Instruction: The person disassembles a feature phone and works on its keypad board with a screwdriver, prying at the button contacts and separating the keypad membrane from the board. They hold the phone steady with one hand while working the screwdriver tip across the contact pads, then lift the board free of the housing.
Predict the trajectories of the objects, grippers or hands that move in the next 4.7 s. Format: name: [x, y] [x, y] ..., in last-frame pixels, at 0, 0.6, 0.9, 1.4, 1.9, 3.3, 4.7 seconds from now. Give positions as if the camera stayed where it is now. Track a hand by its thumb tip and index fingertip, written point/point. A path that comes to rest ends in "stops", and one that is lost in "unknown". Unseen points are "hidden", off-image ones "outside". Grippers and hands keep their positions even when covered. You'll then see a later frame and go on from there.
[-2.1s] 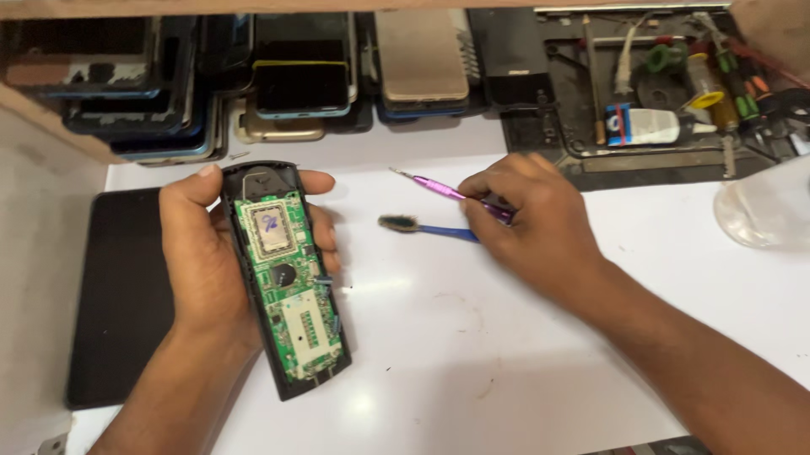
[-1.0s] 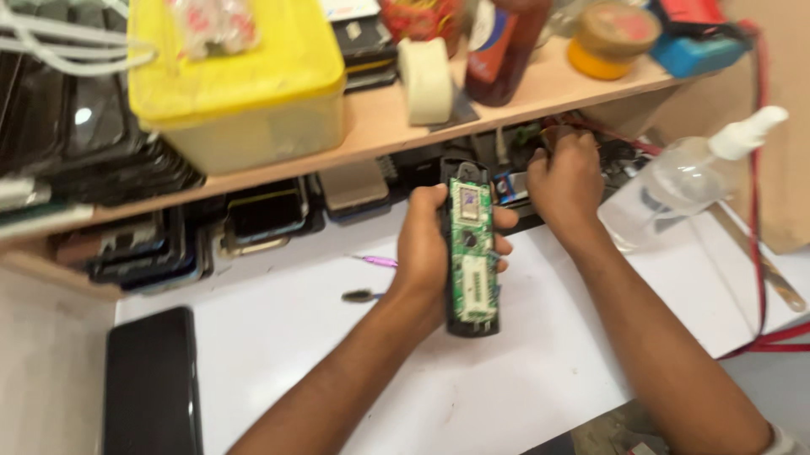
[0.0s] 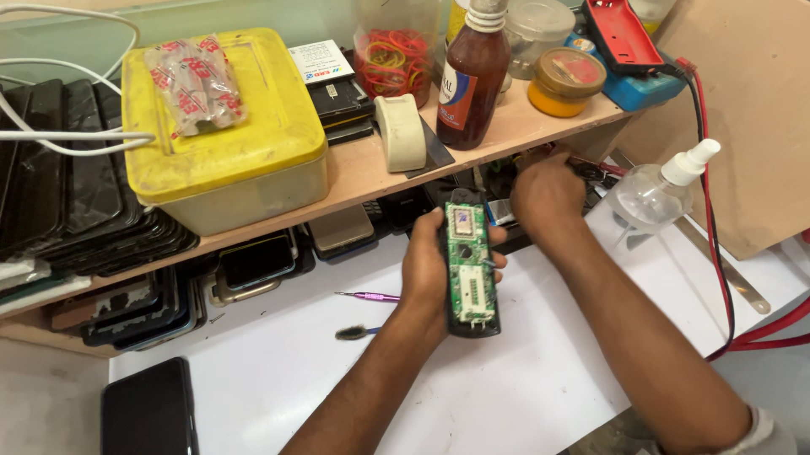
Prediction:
black phone housing with keypad: [470, 265] [357, 300] [373, 290] [305, 318] [289, 319] [305, 329] [314, 330]
phone circuit board with display: [470, 262] [357, 300] [373, 290] [305, 321] [290, 322] [305, 335] [312, 333]
orange and black screwdriver: [587, 171] [482, 219] [475, 238] [405, 272] [414, 300] [407, 309] [386, 292]
left hand: [435, 215]/[484, 219] [321, 272]/[372, 264] [336, 270]/[385, 270] [264, 296]/[319, 286] [237, 288]/[305, 278] [295, 303]/[330, 300] [330, 326]/[335, 305]
right hand: [525, 178]/[537, 162] [491, 238]/[489, 222] [473, 251]/[478, 235] [402, 254]/[406, 256] [400, 303]/[407, 301] [396, 311]/[402, 298] [392, 276]/[380, 290]

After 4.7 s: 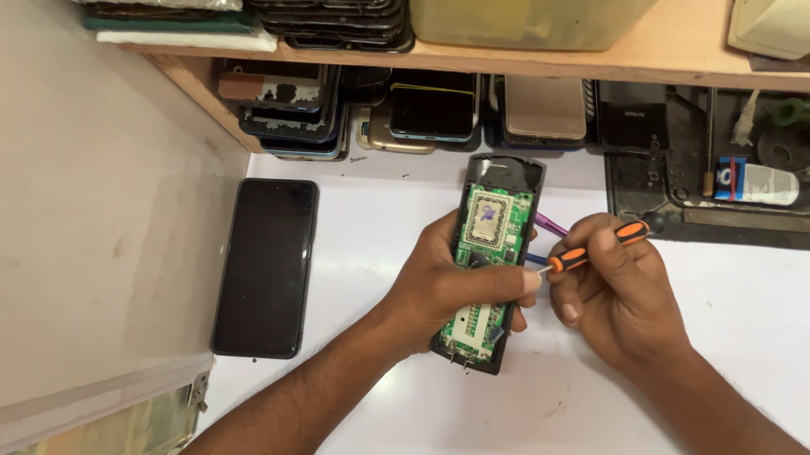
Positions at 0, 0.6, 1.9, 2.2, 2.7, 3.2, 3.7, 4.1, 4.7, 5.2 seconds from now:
black phone housing with keypad: [490, 263] [493, 265] [515, 277] [516, 275] [512, 283] [508, 277] [487, 268] [488, 260] [485, 267] [501, 265]
phone circuit board with display: [486, 265] [486, 268] [474, 268] [479, 270] [498, 281] [500, 281] [537, 268] [584, 243] stops
orange and black screwdriver: [590, 253] [661, 252] [659, 254] [691, 254] [586, 272] [585, 265] [618, 247] [657, 223] [656, 223] [663, 216]
left hand: [527, 275]/[523, 241] [522, 277]/[516, 247] [499, 267]/[524, 237] [508, 269]/[516, 246] [533, 293]/[527, 259] [531, 300]/[522, 248] [487, 211]/[518, 233] [468, 203]/[510, 239] [483, 213]/[491, 238] [505, 266]/[501, 222]
right hand: [613, 236]/[579, 245] [673, 244]/[643, 250] [652, 249]/[635, 242] [706, 230]/[663, 244] [539, 276]/[530, 291] [533, 271]/[530, 290] [574, 261]/[571, 276] [623, 230]/[621, 248] [619, 229]/[622, 249] [623, 225]/[629, 246]

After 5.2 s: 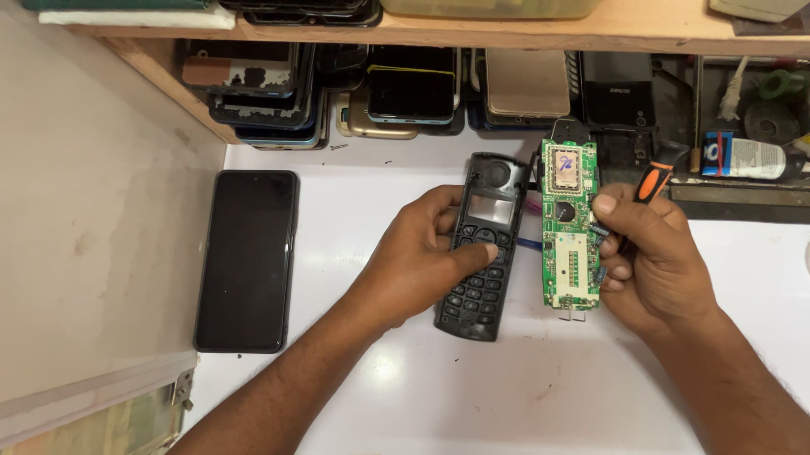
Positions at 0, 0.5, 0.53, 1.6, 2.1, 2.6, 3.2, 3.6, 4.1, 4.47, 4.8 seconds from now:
black phone housing with keypad: [482, 246] [477, 240] [477, 239] [410, 257] stops
phone circuit board with display: [570, 220] [563, 227] [563, 228] [551, 225] [532, 251] [537, 266] [529, 261] [519, 259] [524, 259] [520, 261] [525, 275]
orange and black screwdriver: [645, 192] [640, 200] [641, 199] [640, 204] [618, 234] [621, 244] [612, 262] [600, 274] [621, 239] [614, 235] [602, 234]
left hand: [490, 249]/[485, 205] [473, 251]/[458, 238] [472, 252]/[456, 238] [458, 208]/[448, 186] [504, 256]/[507, 255] [508, 266]/[506, 267] [515, 260]/[510, 265] [532, 269]/[523, 260] [497, 230]/[546, 244] [505, 257]/[546, 254] [515, 281]/[548, 283]
right hand: [607, 203]/[613, 223] [603, 209]/[606, 227] [602, 210]/[605, 228] [591, 215]/[589, 229] [577, 244]/[565, 251] [581, 247]/[581, 273] [565, 262]/[551, 268] [554, 276]/[538, 260] [582, 250]/[569, 233] [585, 245]/[562, 232] [574, 244]/[551, 236]

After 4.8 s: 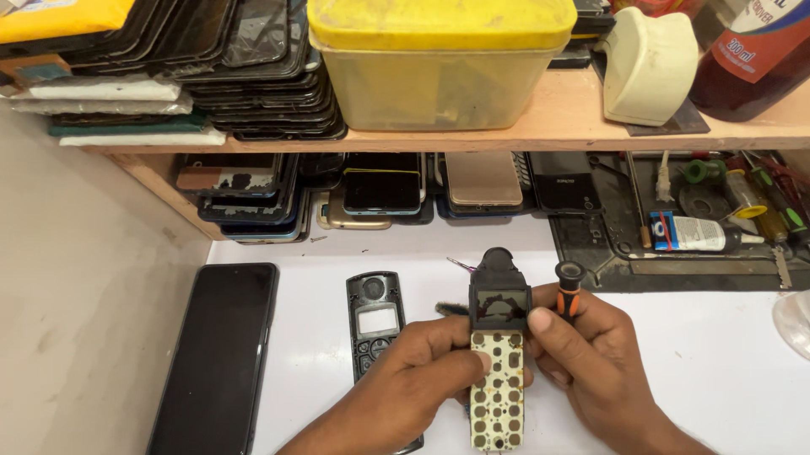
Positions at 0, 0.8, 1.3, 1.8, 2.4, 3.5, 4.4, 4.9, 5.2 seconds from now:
phone circuit board with display: [497, 354] [489, 351] [487, 354] [493, 353] [498, 372] [502, 365] [495, 374] stops
orange and black screwdriver: [567, 307] [560, 318] [552, 321] [558, 311] [563, 320] [564, 321] [556, 340] [557, 341] [553, 346]
left hand: [483, 359]/[519, 360] [484, 332]/[499, 334] [489, 339]/[499, 324] [471, 312]/[491, 324] [479, 331]/[492, 340] [485, 344]/[496, 325] [478, 342]/[488, 332] [477, 342]/[488, 329] [478, 344]/[484, 339]
right hand: [542, 319]/[521, 312] [525, 335]/[515, 317] [519, 339]/[515, 318] [536, 326]/[520, 316] [545, 327]/[522, 324] [537, 335]/[516, 331] [522, 362]/[508, 334] [521, 363]/[508, 333] [518, 369]/[506, 337]

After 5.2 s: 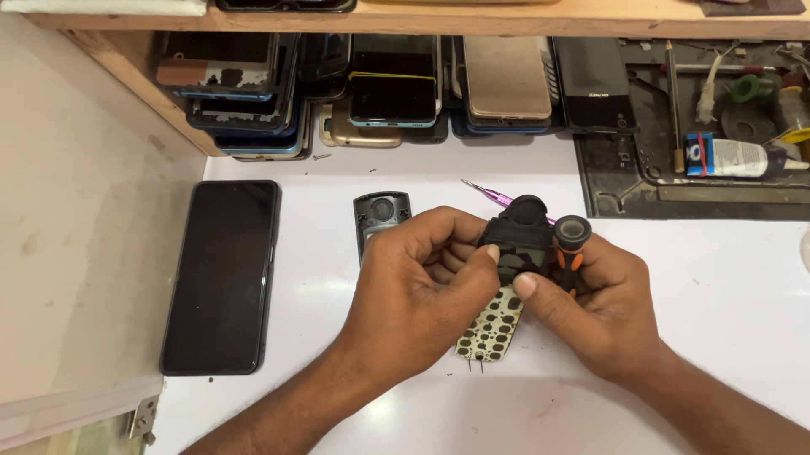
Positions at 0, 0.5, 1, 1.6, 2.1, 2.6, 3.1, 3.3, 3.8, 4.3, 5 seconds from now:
phone circuit board with display: [502, 291] [504, 286] [513, 281] [495, 257] [498, 300] [502, 323] [493, 340] [504, 331] [492, 308] stops
orange and black screwdriver: [567, 265] [566, 257] [578, 245] [566, 251] [665, 185] [613, 192] [669, 320] [684, 401] [634, 268] [606, 340] [608, 320]
left hand: [495, 256]/[500, 253] [497, 260]/[503, 246] [502, 266]/[509, 230] [472, 223]/[471, 196] [492, 281]/[480, 213] [490, 341]/[473, 249] [476, 382]/[496, 298] [481, 372]/[480, 317] [482, 348]/[472, 294] [486, 354]/[473, 293] [487, 343]/[474, 296]
right hand: [529, 288]/[519, 256] [536, 276]/[522, 255] [550, 260]/[532, 259] [537, 267]/[526, 274] [680, 168]/[604, 181] [585, 193]/[577, 172] [591, 309]/[594, 286] [612, 386]/[619, 364] [560, 270]/[567, 257] [532, 333]/[536, 317] [544, 322]/[551, 317]

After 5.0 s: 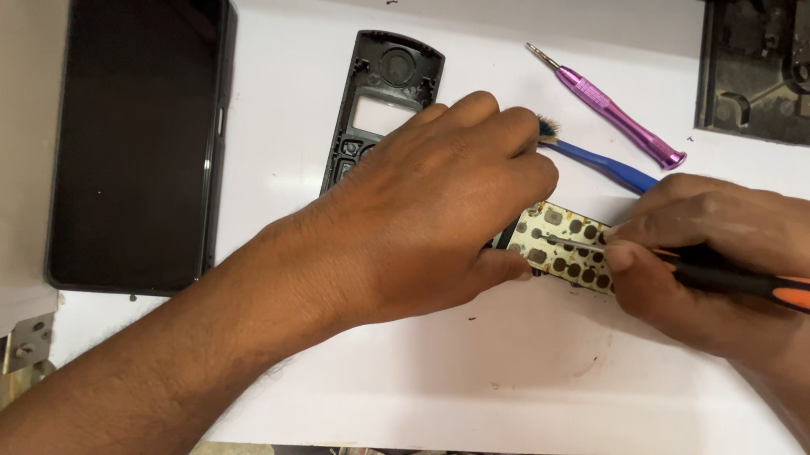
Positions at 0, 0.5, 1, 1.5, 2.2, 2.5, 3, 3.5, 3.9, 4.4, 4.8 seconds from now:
orange and black screwdriver: [709, 274] [712, 279] [697, 278] [709, 271] [705, 273] [710, 272] [709, 274] [709, 274] [705, 277] [684, 278] [695, 278]
right hand: [606, 263]/[617, 259] [605, 260]/[618, 260] [603, 264]/[618, 252] [602, 259]/[623, 258] [604, 255]/[612, 249] [604, 245]/[609, 237] [601, 252]/[602, 245] [601, 257]/[601, 257] [596, 259]/[599, 259] [581, 269]/[587, 245] [584, 253]/[582, 243]

